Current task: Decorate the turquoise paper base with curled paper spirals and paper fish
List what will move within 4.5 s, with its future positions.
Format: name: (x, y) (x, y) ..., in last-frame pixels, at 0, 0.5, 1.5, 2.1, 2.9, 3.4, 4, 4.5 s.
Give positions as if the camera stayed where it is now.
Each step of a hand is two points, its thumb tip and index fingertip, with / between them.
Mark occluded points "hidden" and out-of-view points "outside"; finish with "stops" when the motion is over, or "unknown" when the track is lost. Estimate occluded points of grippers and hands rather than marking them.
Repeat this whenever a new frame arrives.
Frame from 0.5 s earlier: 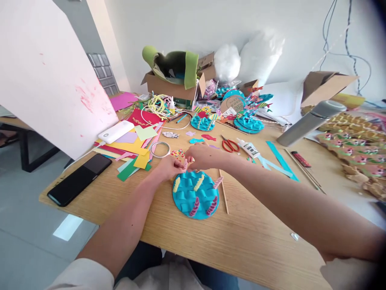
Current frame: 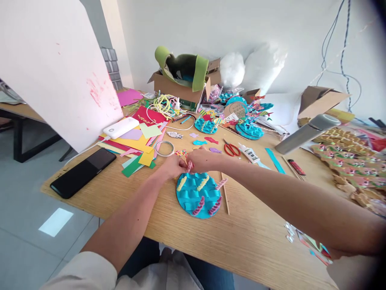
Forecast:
left hand: (189, 172)/(187, 175) (188, 172)/(184, 176) (187, 174)/(190, 173) (185, 174)/(187, 175) (185, 172)/(187, 174) (186, 173)/(190, 175) (195, 172)/(194, 164) (198, 170)/(194, 167)
right hand: (192, 172)/(194, 171) (190, 168)/(193, 168) (199, 171)/(195, 164) (193, 173)/(195, 171) (194, 169)/(194, 168) (200, 161)/(202, 155) (243, 163)/(238, 165) (232, 169)/(226, 171)

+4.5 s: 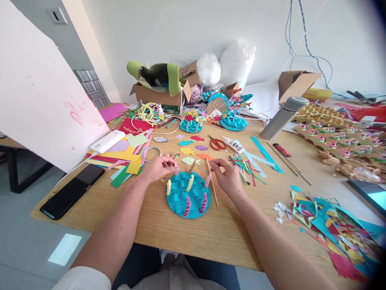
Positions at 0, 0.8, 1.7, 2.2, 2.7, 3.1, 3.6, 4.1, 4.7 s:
thin wooden stick: (212, 182) (212, 182) (212, 182) (213, 180) (224, 171) (217, 175) stops
left hand: (180, 169)/(178, 167) (171, 163)/(173, 155) (166, 159)/(168, 155) (167, 159)/(168, 154) (166, 157)/(166, 151) (167, 159)/(166, 164) (168, 174)/(168, 173) (164, 168)/(165, 165) (164, 169)/(166, 167)
right hand: (212, 163)/(209, 165) (220, 158)/(217, 161) (207, 171)/(214, 177) (213, 173)/(215, 180) (226, 169)/(227, 176) (217, 174)/(219, 180) (214, 187)/(218, 194) (213, 189)/(214, 194) (212, 190)/(213, 195)

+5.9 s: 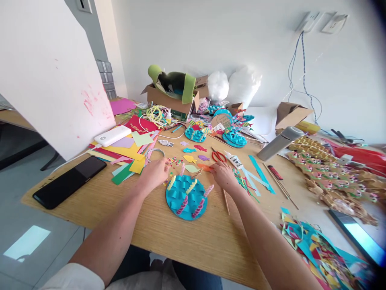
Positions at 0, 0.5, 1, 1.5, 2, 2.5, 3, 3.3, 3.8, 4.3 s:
orange dotted paper fish: (205, 168) (210, 165) (211, 175) (202, 182) (199, 177) (201, 181) (223, 165) (220, 165) (199, 180) (201, 178)
left hand: (167, 167)/(169, 166) (167, 167)/(168, 165) (184, 166)/(180, 176) (196, 185)/(189, 186) (190, 178)/(186, 181) (192, 183)/(189, 185) (183, 164)/(184, 160) (184, 165)/(191, 158) (216, 153)/(212, 164) (217, 156)/(211, 162)
right hand: (211, 170)/(209, 169) (215, 167)/(214, 168) (224, 176)/(223, 177) (214, 185)/(212, 188) (224, 179)/(227, 169) (208, 183)/(208, 184) (229, 170)/(231, 170) (226, 170)/(228, 171) (208, 182)/(209, 182) (210, 180)/(212, 182)

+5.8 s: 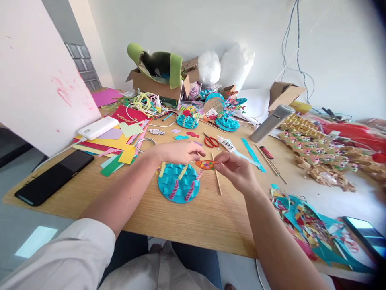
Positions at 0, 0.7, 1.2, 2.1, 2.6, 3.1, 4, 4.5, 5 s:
orange dotted paper fish: (206, 164) (204, 174) (208, 169) (202, 174) (203, 172) (206, 171) (208, 171) stops
left hand: (201, 159)/(206, 159) (201, 163)/(208, 165) (204, 169)/(205, 167) (198, 163)/(212, 163) (198, 163)/(212, 163) (202, 162)/(211, 161) (205, 162)/(213, 162) (204, 164)/(202, 171) (203, 171)/(204, 173)
right hand: (214, 167)/(216, 167) (216, 178)/(211, 177) (218, 179)/(216, 177) (211, 178)/(207, 177) (209, 174)/(208, 175) (207, 172)/(207, 173) stops

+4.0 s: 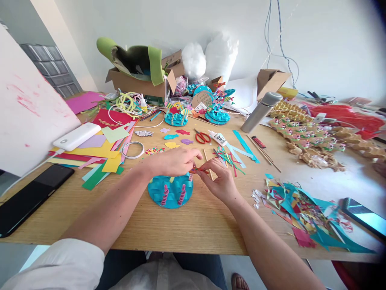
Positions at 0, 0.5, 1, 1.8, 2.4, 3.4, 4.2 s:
left hand: (193, 162)/(202, 160) (193, 164)/(193, 172) (192, 172)/(195, 173) (195, 169)/(204, 164) (195, 168)/(204, 161) (192, 166)/(205, 160) (193, 166)/(207, 155)

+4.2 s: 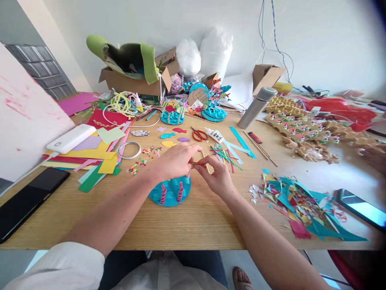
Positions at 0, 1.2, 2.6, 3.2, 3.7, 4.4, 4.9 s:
purple paper fish: (183, 139) (183, 139) (183, 139) (183, 139) (185, 133) (176, 133) (181, 151)
left hand: (190, 164)/(203, 153) (146, 93)/(139, 76) unknown
right hand: (196, 165)/(199, 168) (224, 152)/(217, 160) (215, 152)/(212, 158) (191, 142)/(189, 141) (191, 135)/(190, 138) (180, 138)/(180, 140) (185, 148)/(189, 152)

